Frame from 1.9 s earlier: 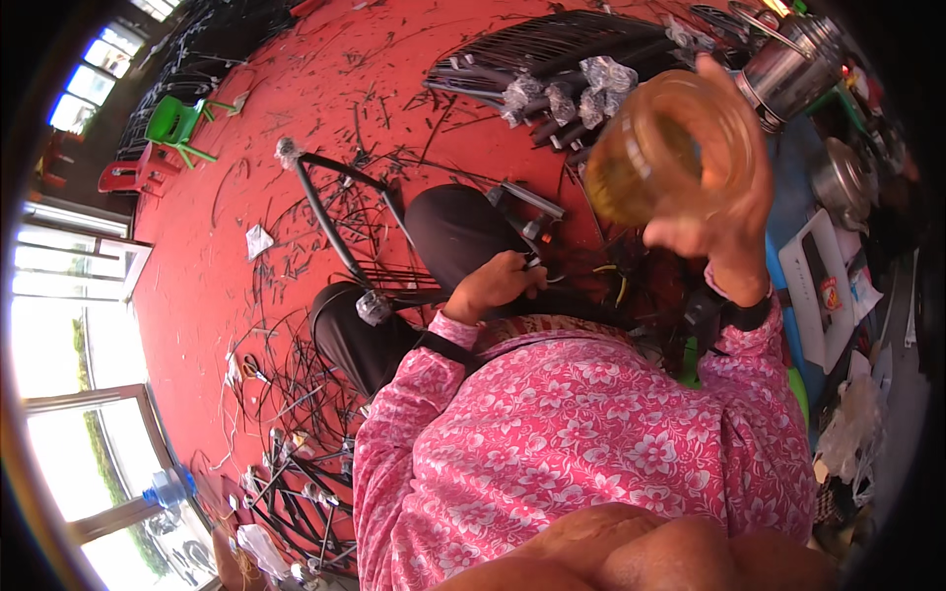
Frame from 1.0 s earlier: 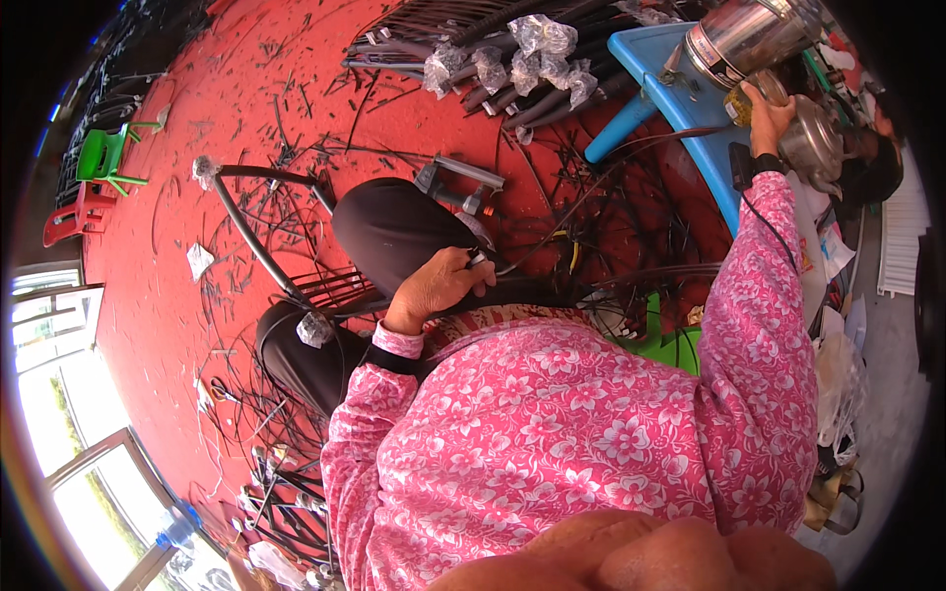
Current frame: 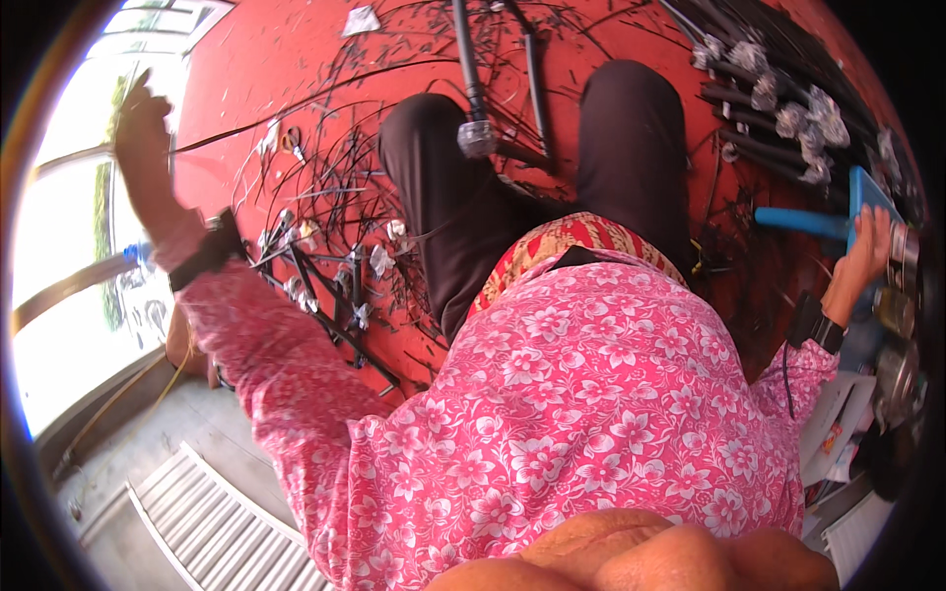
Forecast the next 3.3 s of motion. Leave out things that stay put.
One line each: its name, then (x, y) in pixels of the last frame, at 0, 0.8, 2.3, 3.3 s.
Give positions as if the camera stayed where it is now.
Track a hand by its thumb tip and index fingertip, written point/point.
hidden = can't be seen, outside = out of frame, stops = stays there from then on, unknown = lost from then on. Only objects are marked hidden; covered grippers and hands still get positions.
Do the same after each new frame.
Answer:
long dark rattan strip: (281, 112) (384, 207) (360, 24) (372, 70)
left hand: (148, 98)/(148, 78) outside (338, 171)/(322, 173) (251, 331)/(264, 317)
right hand: (866, 209)/(880, 208) (381, 145)/(388, 152) outside outside

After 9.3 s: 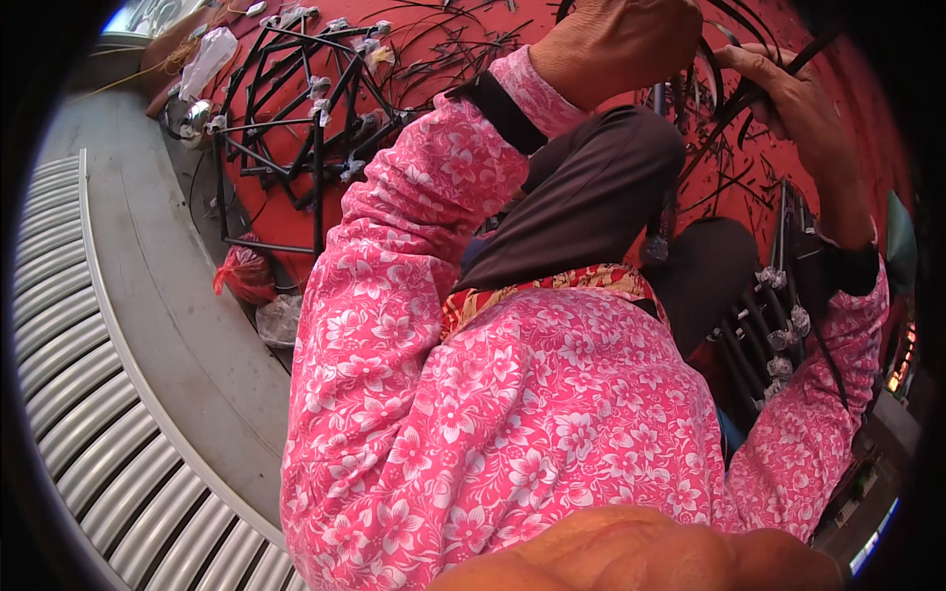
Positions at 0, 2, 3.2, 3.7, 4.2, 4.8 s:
long dark rattan strip: (732, 89) hidden (810, 92) (850, 174) hidden (840, 150)
left hand: (674, 39)/(671, 25) (159, 22)/(157, 22) unknown
right hand: (737, 48)/(720, 54) (898, 182)/(893, 201) unknown

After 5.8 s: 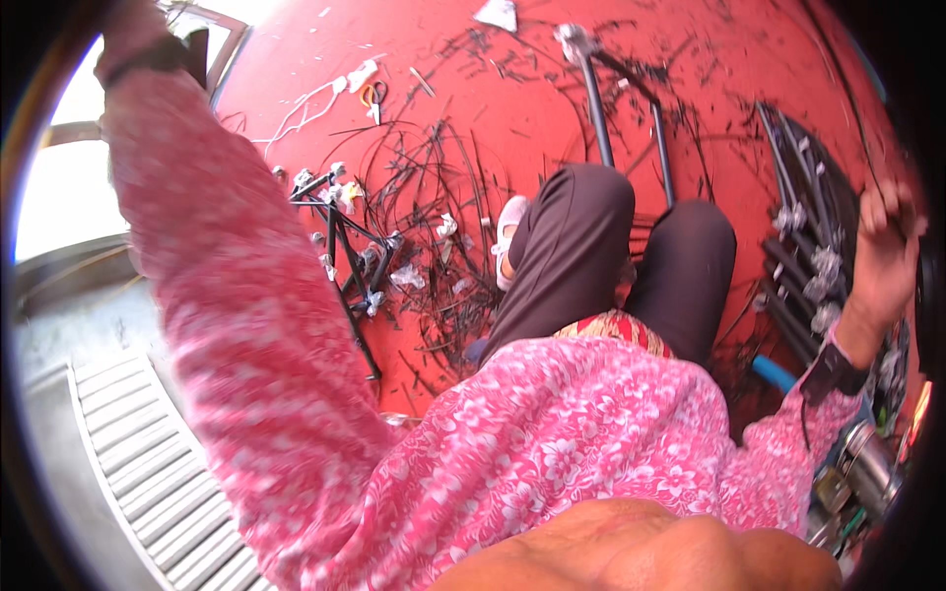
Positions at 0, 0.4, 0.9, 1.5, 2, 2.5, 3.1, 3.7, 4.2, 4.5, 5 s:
black metal chair frame: (627, 126) (627, 126) (639, 119) (595, 151) (590, 166) (626, 224) (655, 246) (649, 252) stops
long dark rattan strip: (854, 118) (629, 113) (645, 125) (656, 180) (651, 183) (671, 177) (658, 194) (720, 244) (656, 156) (597, 148) (596, 231)
gray pneumatic staple gun: hidden hidden hidden hidden (727, 277) (727, 277) (727, 277) (727, 277) (727, 277) (707, 277) (740, 277)
left hand: outside (561, 114)/(559, 127) (630, 136)/(634, 140) (607, 127)/(610, 128) (599, 134)/(599, 123) (640, 177)/(648, 161) (659, 227)/(638, 224) (720, 239)/(735, 237) (660, 117)/(660, 110) (598, 112)/(600, 111) (586, 244)/(585, 240)

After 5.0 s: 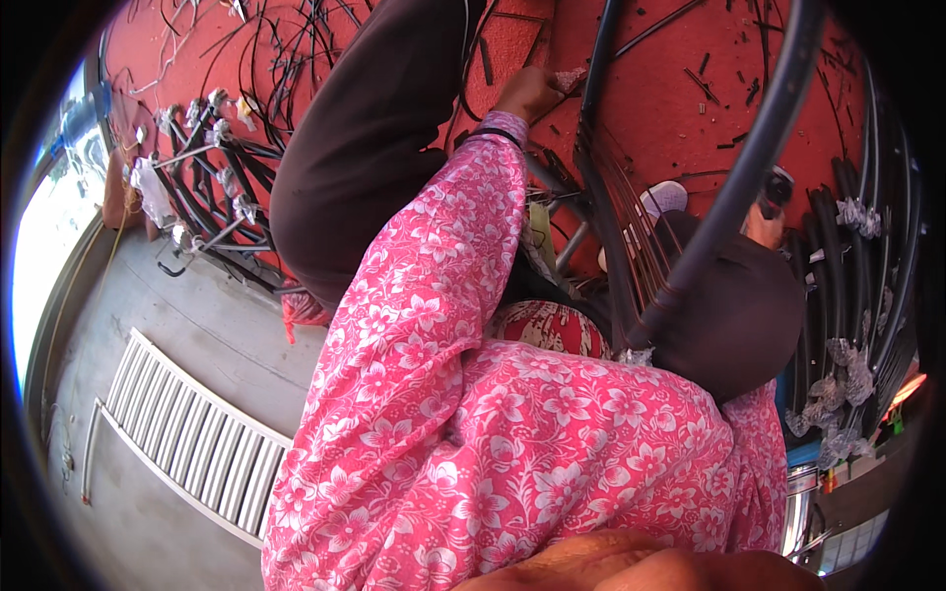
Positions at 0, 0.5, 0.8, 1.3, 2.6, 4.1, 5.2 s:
black metal chair frame: (658, 207) (658, 207) (658, 207) (658, 207) (658, 207) (752, 304) (684, 347)
long dark rattan strip: (573, 78) (591, 79) (594, 76) (596, 78) (596, 79) (549, 4) (602, 141)
gray pneumatic staple gun: (773, 189) (695, 119) (648, 126) (631, 121) (639, 114) (769, 118) (769, 118)
left hand: (559, 97)/(557, 89) (583, 96)/(584, 93) (588, 85)/(581, 87) (591, 95)/(588, 90) (593, 89)/(582, 87) outside/(578, 17) (599, 244)/(587, 222)
right hand: (749, 204)/(768, 199) (711, 158)/(719, 140) (681, 152)/(672, 123) (670, 148)/(655, 118) (668, 132)/(664, 110) unknown

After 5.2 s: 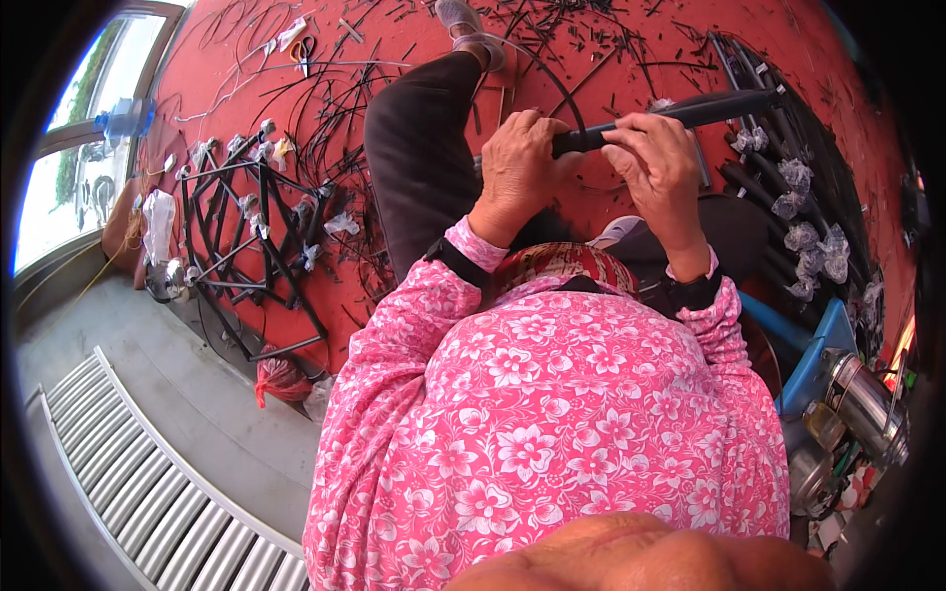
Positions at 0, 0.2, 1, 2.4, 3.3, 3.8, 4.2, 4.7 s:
black metal chair frame: (636, 136) (634, 138) (649, 167) (641, 173) (665, 147) (713, 145) (727, 153) (714, 152)
long dark rattan strip: (559, 81) (574, 95) (618, 131) (618, 180) (544, 102) (542, 90) (534, 87) (530, 84)
left hand: (572, 159)/(561, 134) (584, 165)/(570, 140) (579, 225)/(579, 199) (598, 171)/(625, 153) (591, 164)/(616, 145) (576, 139)/(592, 122) (573, 136)/(587, 120) (568, 129)/(591, 116)
right hand: (609, 149)/(619, 134) (584, 148)/(598, 143) (623, 164)/(629, 166) (640, 208)/(641, 177) (632, 189)/(614, 163) (596, 148)/(593, 140) (600, 140)/(598, 132) (595, 138)/(599, 133)

